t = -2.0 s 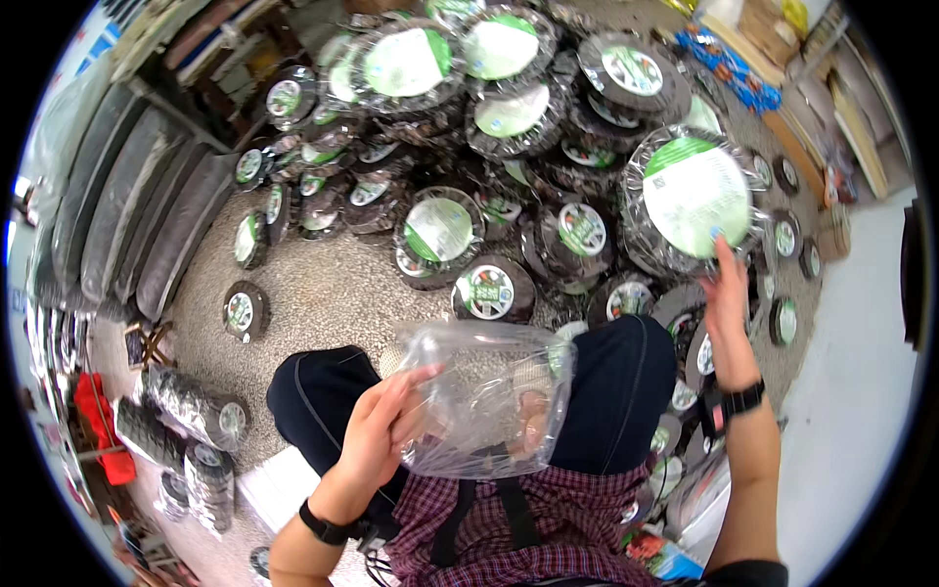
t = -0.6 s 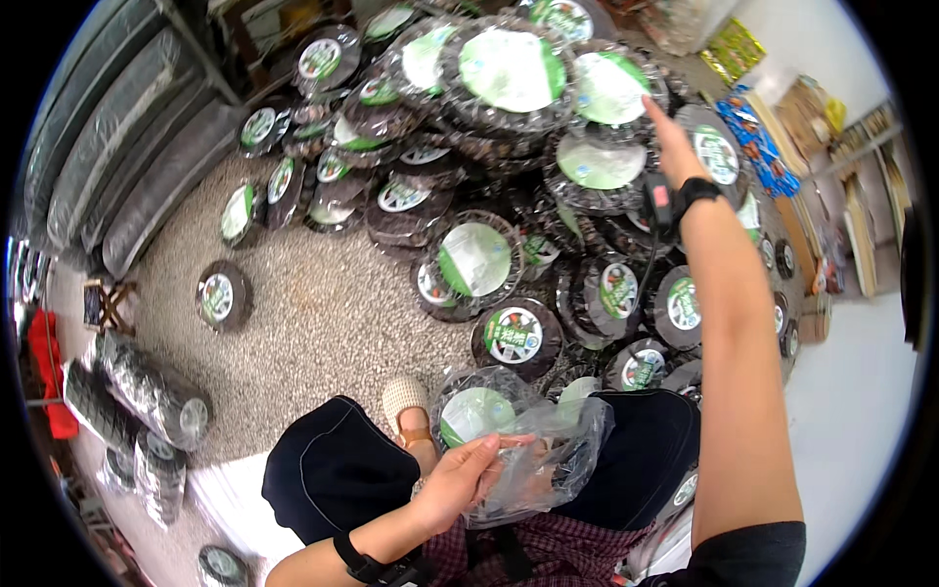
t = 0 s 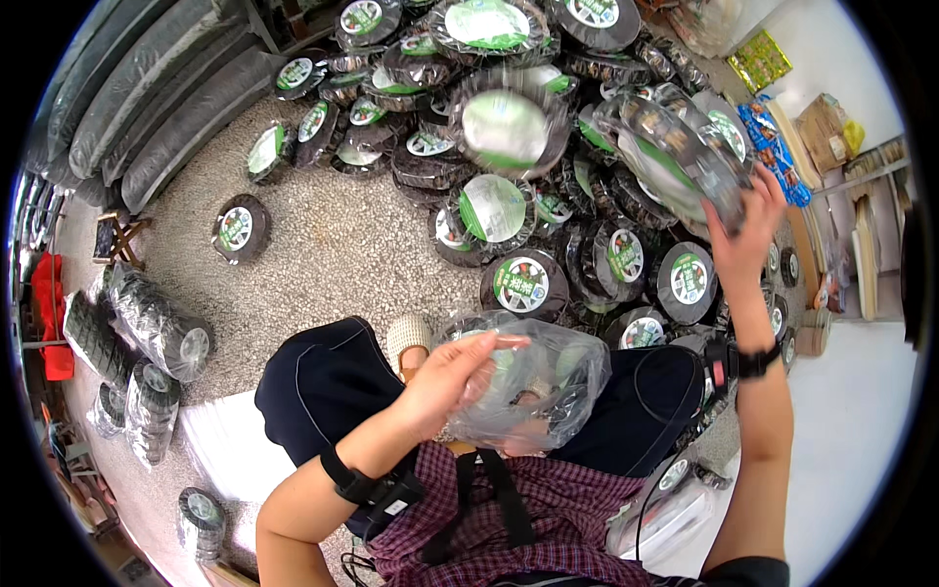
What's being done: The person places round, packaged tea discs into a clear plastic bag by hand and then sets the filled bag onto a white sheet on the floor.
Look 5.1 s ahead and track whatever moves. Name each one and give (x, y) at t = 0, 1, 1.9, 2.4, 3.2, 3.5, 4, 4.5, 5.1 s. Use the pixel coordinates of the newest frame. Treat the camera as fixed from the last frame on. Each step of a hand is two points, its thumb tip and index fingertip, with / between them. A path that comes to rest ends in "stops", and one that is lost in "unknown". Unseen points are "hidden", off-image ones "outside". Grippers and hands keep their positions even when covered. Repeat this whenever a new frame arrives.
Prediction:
clear plastic bag: (521, 384) (538, 400) (496, 336) (469, 404) (570, 455) (520, 375) (504, 359) (506, 403) (533, 477)
bunch of wrapped tea discs: (675, 150) (510, 410) (481, 329) hidden hidden hidden hidden hidden hidden
bunch of wrapped tea discs: hidden (539, 284) (521, 176) (479, 405) (545, 422) (528, 369) (508, 354) (516, 385) hidden
bunch of wrapped tea discs: (619, 257) (619, 257) (619, 257) (619, 257) (619, 257) (619, 257) (613, 257) (685, 270) (539, 486)
left hand: (487, 336)/(519, 343) (507, 389)/(533, 393) (475, 343)/(514, 362) (402, 347)/(430, 341) (482, 410)/(526, 398) (425, 326)/(460, 328) (429, 319)/(463, 328) (357, 360)/(405, 343) (455, 458)/(457, 400)
right hand: (711, 199)/(740, 187) (510, 408)/(507, 373) (553, 192)/(549, 196) (545, 433)/(545, 404) (573, 395)/(567, 372) (651, 301)/(641, 297) (625, 274)/(600, 296) (712, 314)/(690, 304) (557, 511)/(559, 451)

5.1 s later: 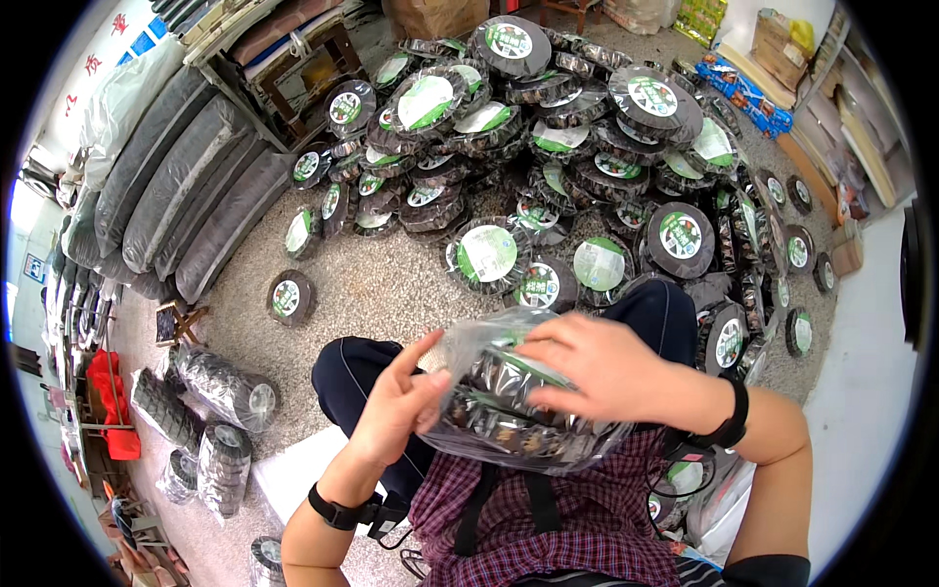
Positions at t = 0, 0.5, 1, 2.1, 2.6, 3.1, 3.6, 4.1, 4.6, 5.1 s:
clear plastic bag: (516, 396) (539, 403) (514, 388) (470, 319) (467, 347) (486, 416) (508, 395) (502, 403) (498, 398) (498, 416)
bunch of wrapped tea discs: (516, 396) (524, 409) (514, 422) (461, 320) (465, 350) hidden hidden hidden hidden hidden
bunch of wrapped tea discs: (540, 286) (540, 286) (540, 286) (532, 274) (563, 196) (500, 435) (524, 397) (510, 416) (515, 404) (510, 420)
left hand: (437, 371)/(445, 341) (469, 391)/(499, 378) (486, 360)/(510, 351) (422, 319)/(440, 331) (379, 323)/(416, 318) (427, 378)/(451, 355) (562, 417)/(576, 376) (475, 400)/(505, 368) (541, 411)/(554, 387) (457, 437)/(451, 408)
right hand: (538, 418)/(527, 364) (547, 423)/(539, 350) (507, 420)/(506, 387) (561, 265)/(559, 270) (595, 237)/(602, 207) (564, 453)/(555, 401) (592, 351)/(559, 358) (635, 441)/(647, 432) (557, 393)/(557, 370) (559, 337)/(563, 363)

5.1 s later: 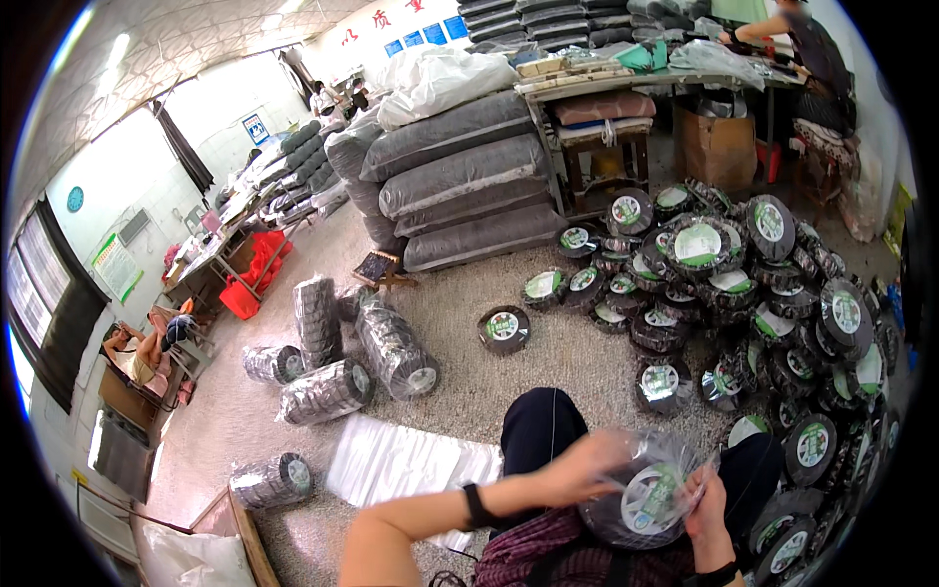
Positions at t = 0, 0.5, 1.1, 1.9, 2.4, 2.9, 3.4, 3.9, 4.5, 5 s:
clear plastic bag: (646, 492) (651, 489) (653, 493) (647, 486) (644, 489) (639, 491) (650, 485) (453, 375) (324, 332) (324, 332)
left hand: (622, 484)/(636, 462) (675, 459)/(686, 447) (676, 491)/(678, 499) (645, 491)/(643, 482) (644, 499)/(643, 492) (633, 501)/(637, 493) (645, 491)/(644, 481) (324, 372)/(332, 373) (488, 499)/(481, 504) (493, 440)/(501, 442)
right hand: (711, 463)/(701, 483) (686, 458)/(681, 469) (680, 467)/(682, 470) (662, 490)/(668, 487) (646, 504)/(657, 505) (645, 505)/(652, 489) (675, 470)/(681, 468) (685, 448)/(687, 443) (677, 565)/(677, 559) (630, 557)/(634, 553)

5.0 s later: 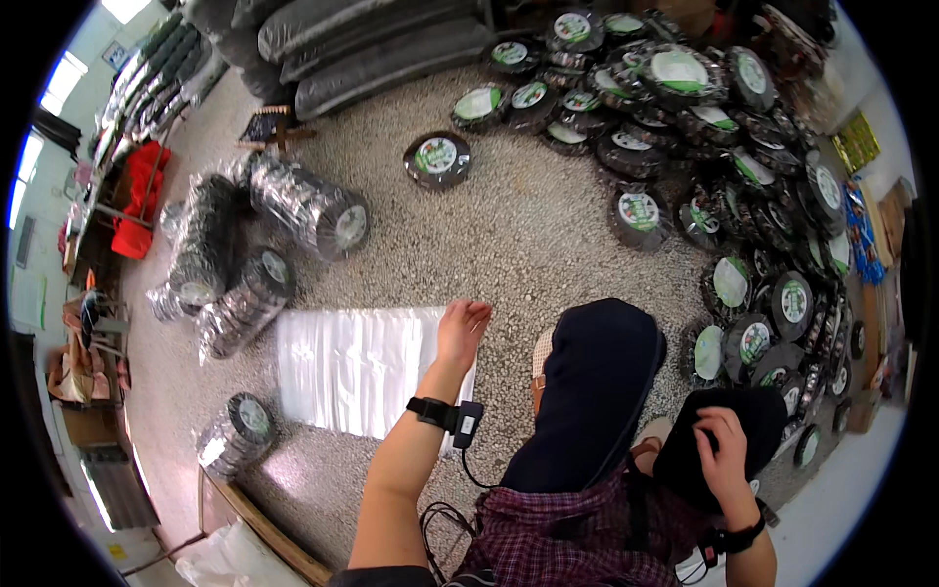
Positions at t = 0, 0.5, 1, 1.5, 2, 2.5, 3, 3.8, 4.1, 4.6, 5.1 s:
clear plastic bag: hidden (380, 377) (369, 353) (491, 308) (823, 283) (774, 470) (689, 387) (711, 366) (718, 349) (765, 453) (787, 454)
bunch of wrapped tea discs: hidden hidden hidden hidden hidden (830, 432) (797, 398) (763, 349) (814, 350) (830, 455) (814, 460)
left hand: (459, 311)/(468, 310) (476, 396)/(452, 388) (440, 366)/(427, 360) (537, 301)/(521, 310) (811, 356)/(805, 351) (753, 417)/(745, 412) (721, 315)/(724, 333) (724, 305)/(727, 329) (723, 279)/(734, 301) (775, 374)/(766, 385) (781, 383)/(774, 387)
right hand: (700, 435)/(704, 429) (728, 463)/(730, 458) (727, 459)/(729, 454) (726, 474)/(729, 467) (807, 432)/(813, 418) (772, 501)/(768, 499) (764, 426)/(782, 425) (761, 373)/(746, 376) (797, 374)/(804, 372) (768, 540)/(788, 526) (811, 470)/(810, 441)

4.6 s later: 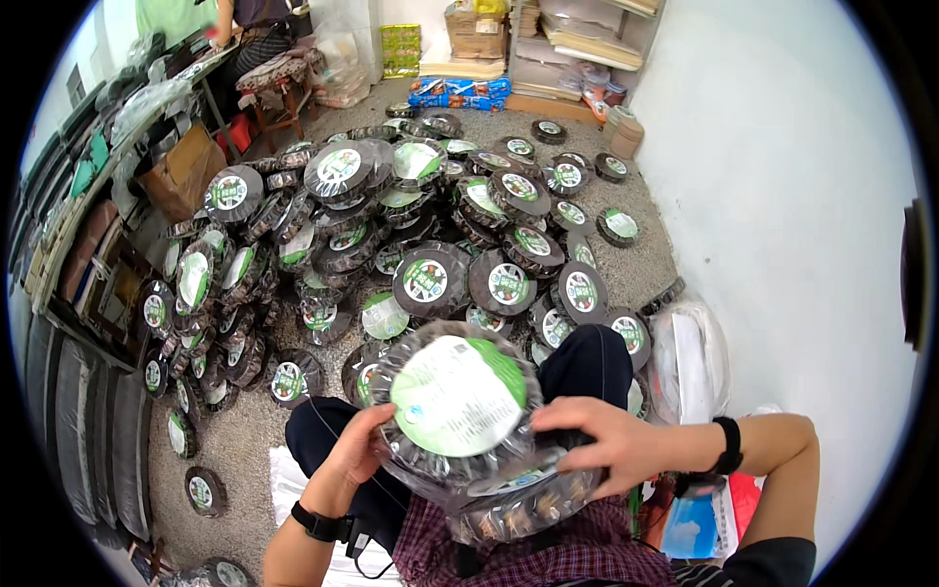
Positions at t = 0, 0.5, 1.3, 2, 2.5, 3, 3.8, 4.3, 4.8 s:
clear plastic bag: (440, 470) (450, 455) (467, 425) (412, 402) (387, 370) (413, 388) (471, 414) (395, 436) (466, 401)
bunch of wrapped tea discs: (467, 418) (454, 447) (420, 386) (376, 385) (346, 328) (399, 382) hidden hidden hidden
bunch of wrapped tea discs: (430, 280) (430, 280) (430, 280) (430, 280) (409, 323) (392, 244) (522, 399) (520, 392) (518, 384)
bunch of wrapped tea discs: (579, 370) (579, 370) (579, 370) (579, 370) (579, 370) (579, 370) (579, 370) (569, 411) (615, 365)
left hand: (384, 409)/(403, 412) (367, 435)/(388, 424) (547, 450)/(580, 440) (366, 386)/(400, 392) (363, 376)/(391, 381) (352, 389)/(378, 389) (373, 389)/(391, 425) (348, 411)/(320, 400) (381, 380)/(422, 384)
right hand: (575, 483)/(571, 457) (515, 405)/(497, 373) (454, 412)/(444, 386) (417, 334)/(424, 333) (434, 323)/(445, 314) (433, 285)/(444, 261) (582, 364)/(581, 352) (600, 401)/(597, 410) (639, 361)/(640, 342)

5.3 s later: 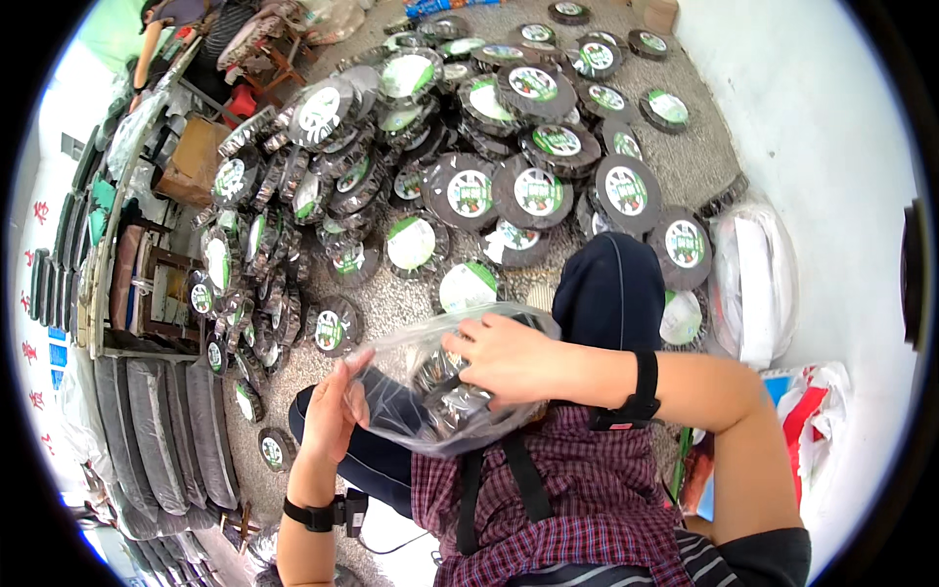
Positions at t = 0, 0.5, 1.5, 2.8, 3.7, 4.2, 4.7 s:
clear plastic bag: (448, 384) (503, 363) (430, 428) (521, 383) (474, 384) (482, 369) (498, 411)
bunch of wrapped tea discs: (458, 384) (506, 371) hidden hidden hidden hidden hidden
bunch of wrapped tea discs: hidden hidden hidden (530, 388) (497, 370) (493, 362) hidden
bunch of wrapped tea discs: hidden hidden hidden hidden (690, 319) (698, 213) (505, 421)
left hand: (339, 361)/(371, 360) (422, 309)/(461, 313) (410, 348)/(408, 365) (426, 329)/(462, 335) (473, 364)/(471, 378) (366, 308)/(405, 299) (433, 356)/(450, 339)
right hand: (497, 410)/(481, 376) (454, 347)/(450, 340) (629, 484)/(627, 466) (491, 359)/(487, 330) (689, 338)/(681, 352) (752, 264)/(722, 244) (545, 404)/(569, 375)

